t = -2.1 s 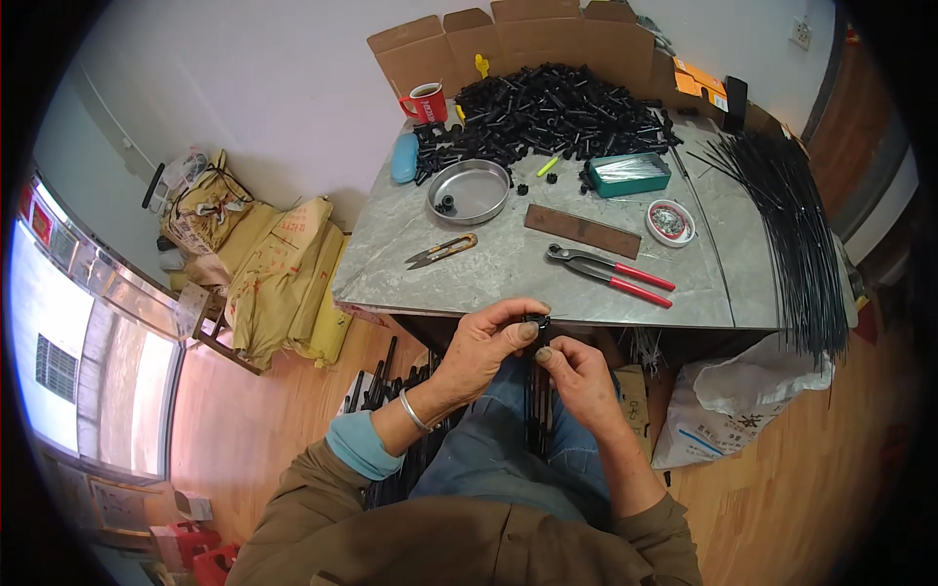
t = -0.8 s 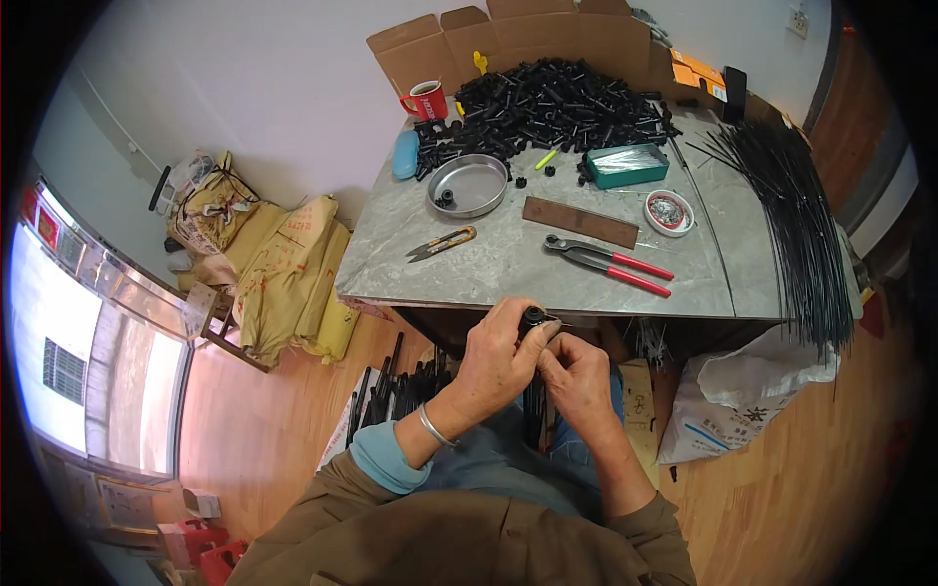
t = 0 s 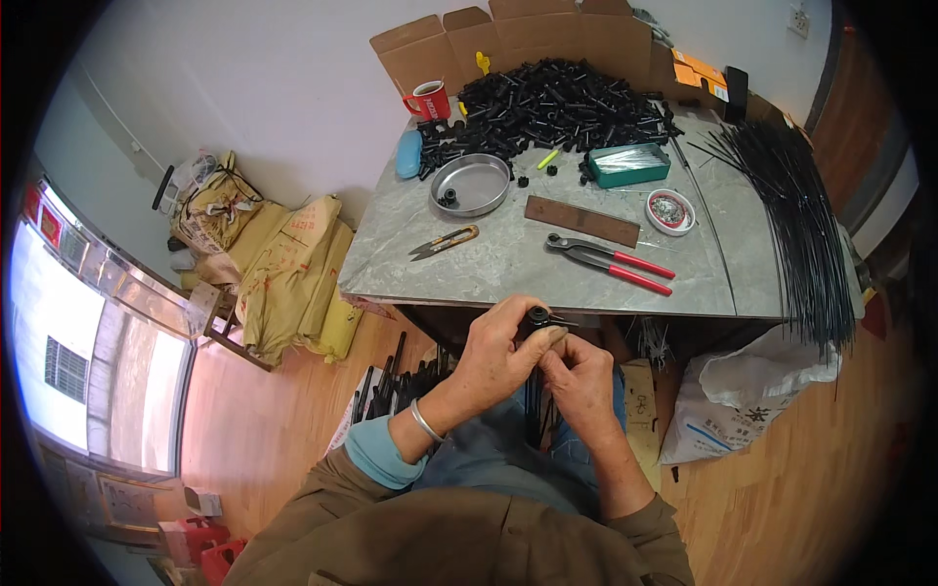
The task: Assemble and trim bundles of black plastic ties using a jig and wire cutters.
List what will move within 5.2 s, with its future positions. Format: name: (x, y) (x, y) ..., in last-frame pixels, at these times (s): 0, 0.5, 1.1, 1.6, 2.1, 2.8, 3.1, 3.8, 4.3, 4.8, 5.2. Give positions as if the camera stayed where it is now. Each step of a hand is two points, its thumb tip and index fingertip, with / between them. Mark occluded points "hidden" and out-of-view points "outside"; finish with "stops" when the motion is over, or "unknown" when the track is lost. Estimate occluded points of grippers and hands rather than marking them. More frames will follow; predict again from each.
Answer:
bundle of black rods with round hub: (536, 393) (538, 400) (538, 398) (539, 399) (533, 405) (521, 396) (522, 404) (527, 392) (518, 328) (526, 328) (532, 340)
red-handled end-cutting pliers: (605, 259) (605, 259) (605, 259) (605, 259) (605, 259) (605, 259) (605, 259) (605, 259) (606, 235) (601, 341) (583, 401)
left hand: (554, 330)/(542, 315) (552, 339)/(549, 327) (553, 347)/(551, 332) (555, 353)/(552, 337) (552, 359)/(548, 351) (508, 306)/(539, 334) (507, 304)/(540, 337) (510, 315)/(536, 345) (488, 289)/(535, 335) (498, 291)/(541, 329) (518, 299)/(550, 339)
right hand: (535, 350)/(548, 363) (536, 360)/(548, 373) (549, 349)/(556, 364) (552, 360)/(564, 382) (547, 369)/(561, 391) (556, 371)/(565, 366) (549, 337)/(560, 333) (567, 318)/(569, 331) (619, 269)/(630, 265) (637, 354)/(633, 337) (588, 448)/(574, 437)

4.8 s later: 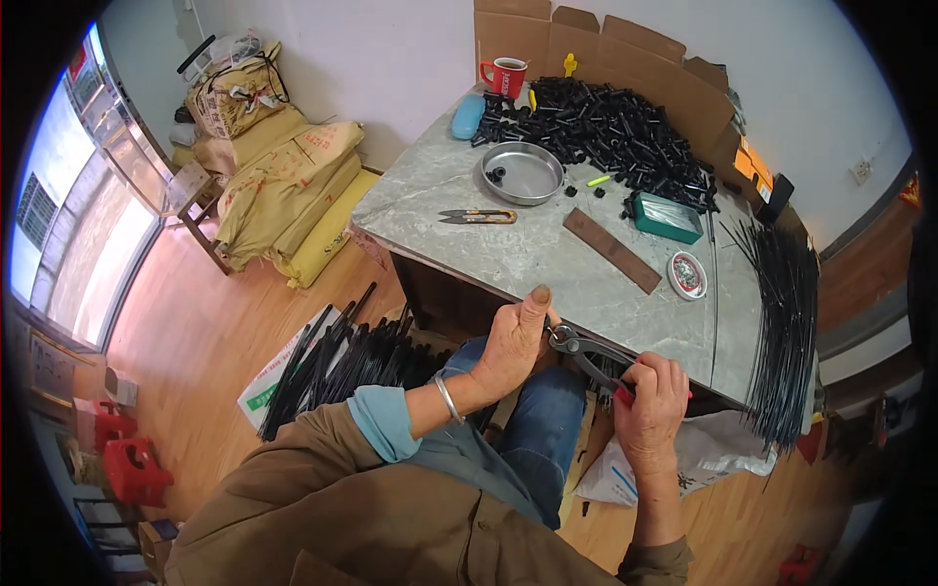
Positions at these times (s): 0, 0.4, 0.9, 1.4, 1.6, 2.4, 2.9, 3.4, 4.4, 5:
bundle of black rods with round hub: (548, 331) (547, 344) hidden hidden hidden (542, 355) (546, 342) (546, 334) (542, 323) (541, 323)
red-handled end-cutting pliers: (602, 366) (570, 416) (575, 394) (590, 398) (569, 416) (560, 422) (695, 259) (676, 253) (616, 314) (600, 319)
left hand: (541, 287)/(556, 336) (553, 302)/(558, 348) (550, 316)/(555, 355) (553, 311)/(557, 354) (554, 312)/(559, 359) (551, 306)/(554, 358) (549, 301)/(560, 357) (548, 293)/(561, 349) (538, 318)/(567, 315) (534, 318)/(562, 307)
right hand: (627, 389)/(637, 374) (562, 462)/(551, 447) (559, 450)/(567, 436) (586, 430)/(588, 414) (565, 440)/(544, 451) (555, 432)/(546, 465) (699, 278)/(706, 277) (681, 270)/(689, 273) (578, 320)/(574, 331) (562, 324)/(553, 326)

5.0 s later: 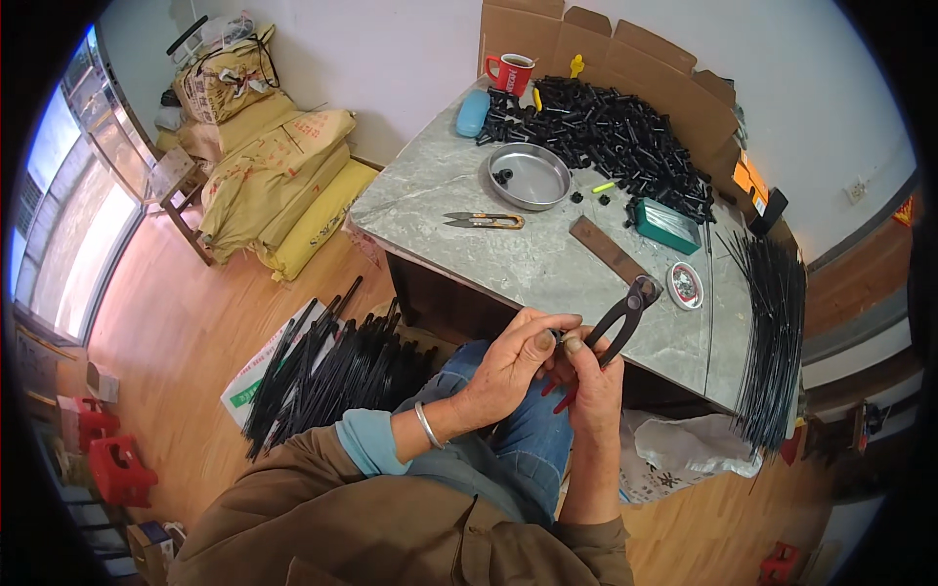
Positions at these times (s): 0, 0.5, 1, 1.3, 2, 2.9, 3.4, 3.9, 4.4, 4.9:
bundle of black rods with round hub: (555, 338) (546, 338) (536, 338) (556, 363) (553, 371) hidden hidden hidden (545, 382) hidden
red-handled end-cutting pliers: (611, 334) (614, 340) (589, 413) (575, 432) (568, 440) (578, 442) (589, 421) (573, 435) (571, 444) (585, 451)
left hand: (551, 334)/(574, 322) (552, 335)/(574, 331) (533, 292)/(549, 354) (560, 316)/(567, 377) (553, 323)/(556, 371) (566, 342)/(565, 381) (569, 355)/(570, 391) (555, 348)/(554, 391) (552, 338)/(554, 391) (562, 348)/(559, 391)
right hand: (574, 338)/(563, 340) (567, 345)/(562, 348) (580, 431)/(568, 409) (561, 455)/(545, 441) (549, 451)/(537, 433) (565, 461)/(550, 440) (601, 437)/(601, 415) (565, 456)/(563, 452) (554, 452)/(541, 444) (576, 468)/(556, 458)

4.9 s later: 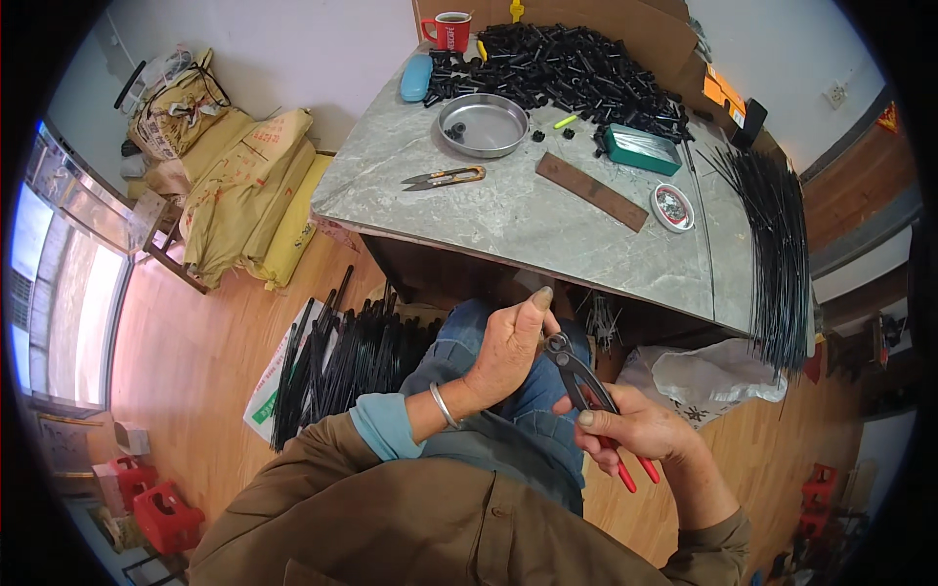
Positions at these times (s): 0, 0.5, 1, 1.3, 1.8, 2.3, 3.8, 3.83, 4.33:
red-handled end-cutting pliers: (591, 400) (584, 401) (573, 382) (576, 391) (581, 411) (582, 415) (568, 413) (571, 408) (581, 390)
left hand: (543, 293)/(551, 340) (548, 302)/(556, 350) (538, 291)/(559, 344) (540, 292)/(560, 348) (542, 298)/(561, 348) (547, 309)/(560, 366) (555, 307)/(556, 355) (556, 306)/(557, 354) (551, 299)/(566, 340)
right hand: (583, 420)/(561, 412) (569, 418)/(565, 414) (574, 403)/(573, 390) (561, 407)/(556, 395) (574, 424)/(550, 418) (575, 433)/(559, 442) (560, 464)/(555, 427) (565, 453)/(566, 416) (593, 417)/(608, 397)

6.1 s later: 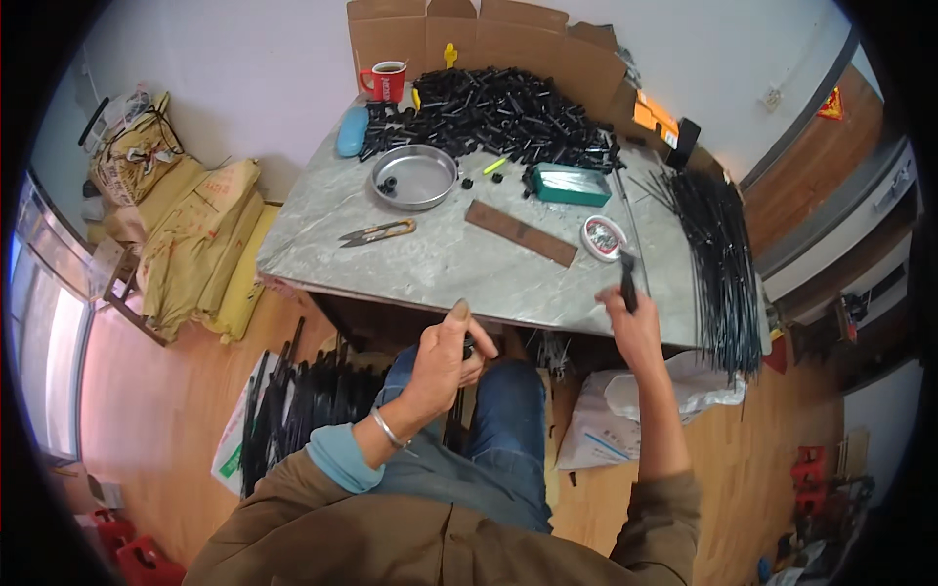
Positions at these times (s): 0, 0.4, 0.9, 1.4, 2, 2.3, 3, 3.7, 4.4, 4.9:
bundle of black rods with round hub: (460, 396) (443, 370) (448, 362) (465, 338) (471, 331) (465, 335) (439, 390) (454, 348) (456, 349) hidden
red-handled end-cutting pliers: (629, 289) (604, 230) (612, 231) (622, 208) (603, 258) (536, 314) (506, 316) (502, 332) (510, 343) (531, 425)
left hand: (458, 303)/(486, 354) (433, 291)/(463, 336) (439, 287)/(468, 333) (455, 294)/(487, 340) (472, 325)/(500, 319) (466, 336)/(489, 318) (437, 344)/(467, 323) (440, 338)/(469, 322) (439, 323)/(477, 334) (467, 326)/(487, 376)
right hand: (607, 298)/(606, 299) (609, 241)/(616, 239) (614, 244)/(624, 246) (619, 226)/(627, 231) (587, 247)/(584, 264) (506, 309)/(498, 332) (479, 322)/(474, 327) (470, 340)/(462, 344) (478, 350)/(465, 337) (518, 441)/(506, 434)

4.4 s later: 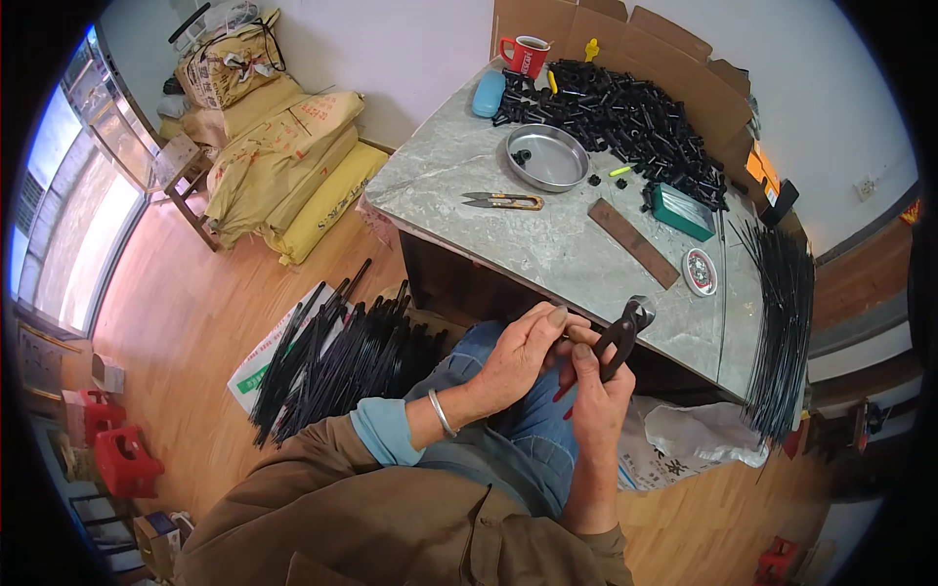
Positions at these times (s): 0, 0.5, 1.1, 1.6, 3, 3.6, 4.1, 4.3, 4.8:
red-handled end-cutting pliers: (614, 346) (604, 429) (599, 435) (596, 432) (587, 425) (594, 408) (597, 436) (594, 424) (605, 449)
left hand: (558, 308)/(583, 328) (585, 319)/(581, 371) (592, 330)/(583, 374) unknown
right hand: (584, 344)/(572, 329) (589, 441)/(577, 431) (585, 442)/(571, 424) (580, 443)/(568, 429) (571, 433)/(570, 418) (595, 426)/(601, 401) (581, 449)/(567, 440) (584, 437)/(578, 426) (594, 457)/(571, 451)

